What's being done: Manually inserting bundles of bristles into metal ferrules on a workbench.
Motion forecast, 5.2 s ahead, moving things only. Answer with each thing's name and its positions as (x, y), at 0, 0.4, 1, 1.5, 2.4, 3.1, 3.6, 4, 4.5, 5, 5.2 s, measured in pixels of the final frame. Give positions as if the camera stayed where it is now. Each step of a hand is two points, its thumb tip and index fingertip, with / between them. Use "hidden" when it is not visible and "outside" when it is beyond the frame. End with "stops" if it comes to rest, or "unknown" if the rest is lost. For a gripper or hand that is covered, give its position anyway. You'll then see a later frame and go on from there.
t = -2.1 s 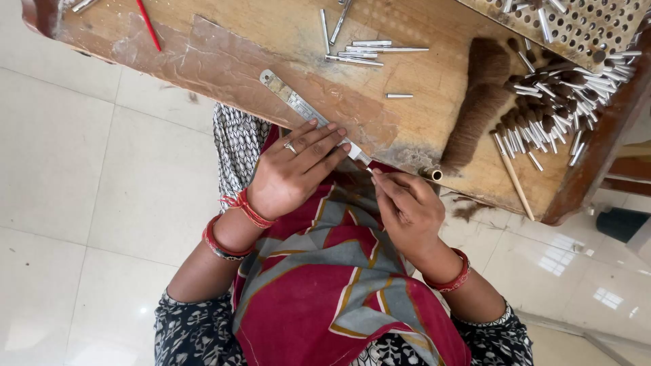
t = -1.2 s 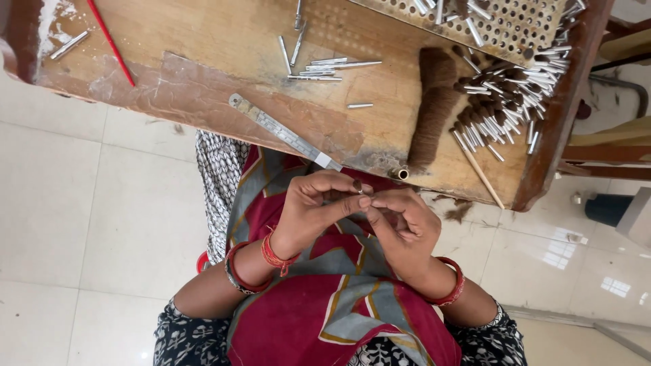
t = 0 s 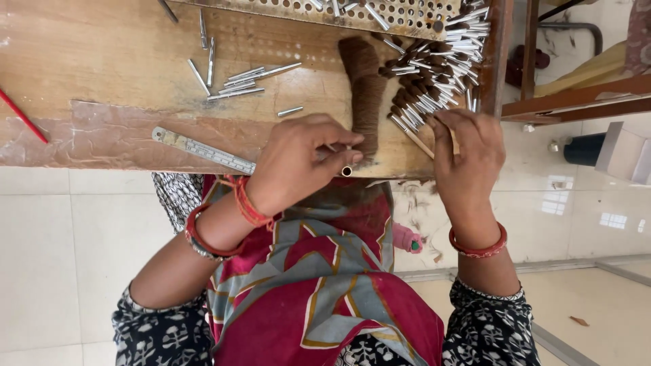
small brass cup mould: (347, 171) (347, 171) (347, 171) (347, 171) (347, 171) (347, 171) (347, 171) (355, 174) (350, 179) (351, 186) (348, 172)
small tuft of brown bristles: hidden hidden hidden (373, 154) (332, 174) (356, 210) (329, 191) (354, 172) (350, 179) (351, 186) (348, 172)
left hand: (357, 155)/(357, 141) (360, 146)/(368, 139) (363, 154)/(365, 141) (362, 153)/(365, 136) (331, 181)/(324, 168) (357, 213)/(353, 216) (328, 192)/(328, 188) (346, 181)/(351, 164) (342, 186)/(350, 160) (340, 193)/(347, 150) (330, 185)/(331, 144)
right hand: (434, 125)/(436, 122) (396, 181)/(373, 163) (378, 175)/(374, 164) (378, 173)/(373, 166) (369, 183)/(366, 174) (360, 224)/(364, 202) (376, 194)/(372, 185) (364, 178)/(364, 168) (359, 193)/(362, 167) (352, 197)/(353, 174) (347, 179)/(350, 163)

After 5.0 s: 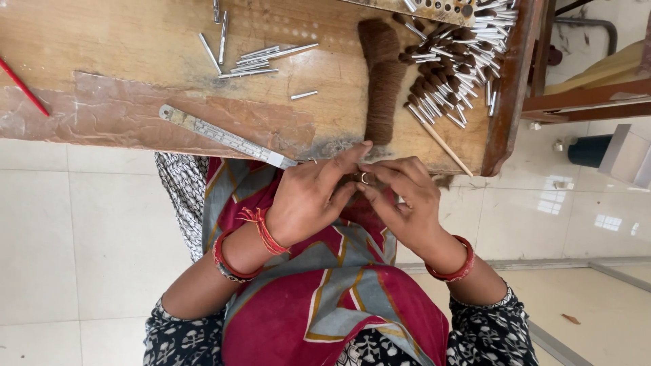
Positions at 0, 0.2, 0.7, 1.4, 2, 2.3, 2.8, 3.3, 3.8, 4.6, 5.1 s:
small brass cup mould: (364, 178) (361, 163) stops
silver metal ferrule: (304, 95) (304, 95) (304, 95) (304, 95) (304, 95) (304, 95) (304, 95) (304, 95) (304, 95) (362, 166) (368, 205)
small tuft of brown bristles: (364, 178) (361, 163) (362, 162) (359, 160) (358, 157) (375, 171) (368, 205) (356, 196) (356, 202) (372, 193) (372, 204)
left hand: (353, 184)/(364, 140) (344, 176)/(348, 133) (355, 176)/(345, 153) (353, 170)/(350, 155) (351, 171)/(349, 158) (362, 197)/(355, 176) (359, 204)/(367, 205) (352, 197)/(354, 198) (354, 207)/(355, 210) (353, 173)/(367, 154) (356, 193)/(357, 189)
right hand: (364, 189)/(368, 165) (359, 170)/(364, 154) (363, 172)/(364, 152) (362, 182)/(362, 153) (360, 164)/(359, 151) (386, 179)/(384, 170) (379, 208)/(377, 199) (375, 203)/(371, 193) (368, 211)/(362, 198) (383, 201)/(381, 191) (380, 208)/(383, 200)

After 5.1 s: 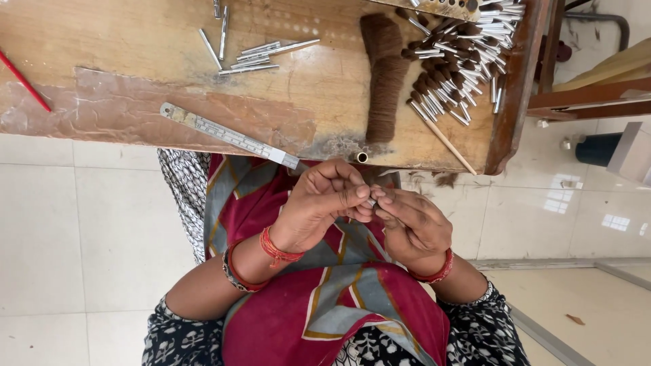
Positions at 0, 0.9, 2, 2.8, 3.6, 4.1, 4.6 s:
silver metal ferrule: (369, 202) (367, 190) (372, 194) (357, 181) (341, 145) (351, 155) (351, 147)
wooden-handled sample brush: (442, 136) (442, 136) (442, 136) (442, 136) (400, 184) (393, 186) (435, 142)
small tuft of brown bristles: (373, 201) (373, 193) (380, 197) (366, 185) (355, 154) (363, 162) (356, 150)
left hand: (358, 190)/(358, 186) (354, 183)/(351, 178) (359, 190)/(359, 184) (359, 189)/(359, 173) (338, 148)/(340, 140) (350, 164)/(349, 154) (349, 158)/(350, 142)
right hand: (381, 205)/(384, 197) (375, 199)/(377, 181) (385, 205)/(383, 188) (371, 195)/(376, 182) (408, 183)/(409, 172) (397, 190)/(393, 177) (432, 142)/(432, 131)

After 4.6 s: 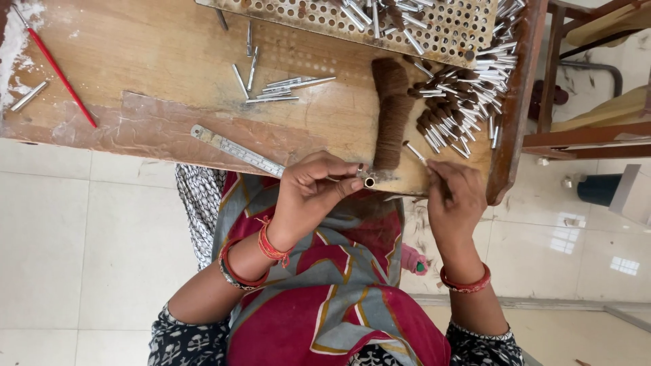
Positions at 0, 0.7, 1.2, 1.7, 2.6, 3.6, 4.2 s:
silver metal ferrule: (358, 173) (375, 202) (378, 205) (371, 207) (314, 191) (335, 198) (357, 215)
small tuft of brown bristles: (362, 176) (375, 204) (377, 206) (363, 210) (308, 186) (332, 191) (356, 215)
left hand: (356, 183)/(357, 169) (373, 212)/(371, 202) (373, 213)/(375, 201) (351, 222)/(349, 207) (271, 193)/(281, 171) (336, 210)/(334, 200) (358, 229)/(357, 223)
right hand: (432, 172)/(432, 162) (381, 206)/(383, 198) (387, 206)/(387, 200) (366, 216)/(373, 209) (322, 198)/(317, 185) (346, 217)/(353, 210) (364, 214)/(365, 212)

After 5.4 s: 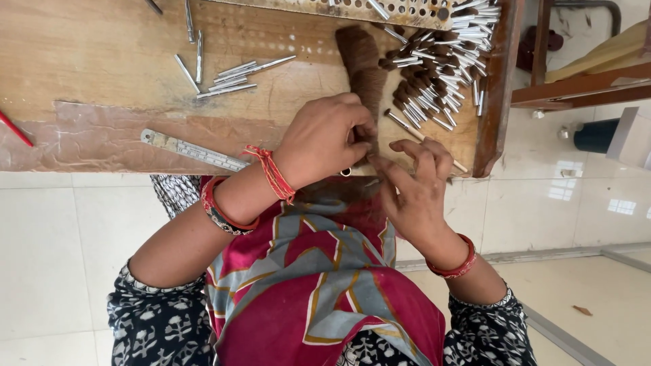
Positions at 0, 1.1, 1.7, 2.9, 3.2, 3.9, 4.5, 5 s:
small tuft of brown bristles: hidden (371, 139) (327, 180) (330, 195) (347, 171) (349, 181) (351, 172) (349, 173)
left hand: (364, 147)/(365, 136) (367, 139)/(366, 124) (322, 188)/(310, 176) (334, 202)/(330, 199) (341, 181)/(345, 164) (339, 188)/(345, 149) (331, 192)/(332, 145) (345, 190)/(334, 167)
right hand: (390, 176)/(374, 160) (371, 176)/(371, 163) (368, 182)/(365, 176) (376, 201)/(372, 193) (368, 180)/(367, 171) (357, 197)/(360, 170) (350, 179)/(351, 162) (355, 182)/(351, 162)

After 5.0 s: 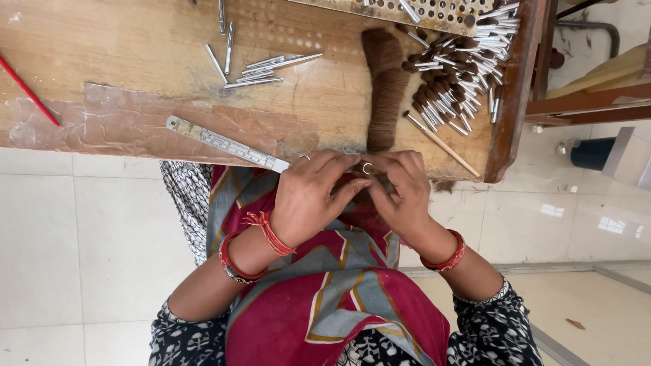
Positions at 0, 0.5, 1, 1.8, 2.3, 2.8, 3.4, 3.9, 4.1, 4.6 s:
small tuft of brown bristles: (367, 169) (367, 169) (365, 167) (378, 173) (369, 206) (361, 204) (356, 208) (370, 200) (370, 201) (370, 206)
silver metal ferrule: (217, 64) (217, 64) (217, 64) (217, 64) (217, 64) (217, 64) (217, 64) (233, 53) (239, 50) hidden
silver metal ferrule: (228, 55) (228, 55) (228, 55) (228, 55) (228, 55) (228, 55) (228, 55) (237, 43) (240, 39) hidden
left hand: (364, 184)/(355, 161) (366, 181)/(356, 160) (359, 177)/(356, 162) (367, 196)/(357, 171) (360, 208)/(369, 210) (355, 205)/(356, 207) (353, 210)/(353, 214) (221, 31)/(222, 6) (221, 40)/(231, 36) (209, 62)/(201, 56)
right hand: (371, 179)/(368, 158) (369, 177)/(368, 158) (367, 189)/(367, 159) (389, 178)/(387, 172) (379, 210)/(377, 203) (379, 216)/(373, 190) (374, 215)/(364, 203) (383, 206)/(376, 193) (383, 205)/(376, 192) (382, 210)/(377, 198)

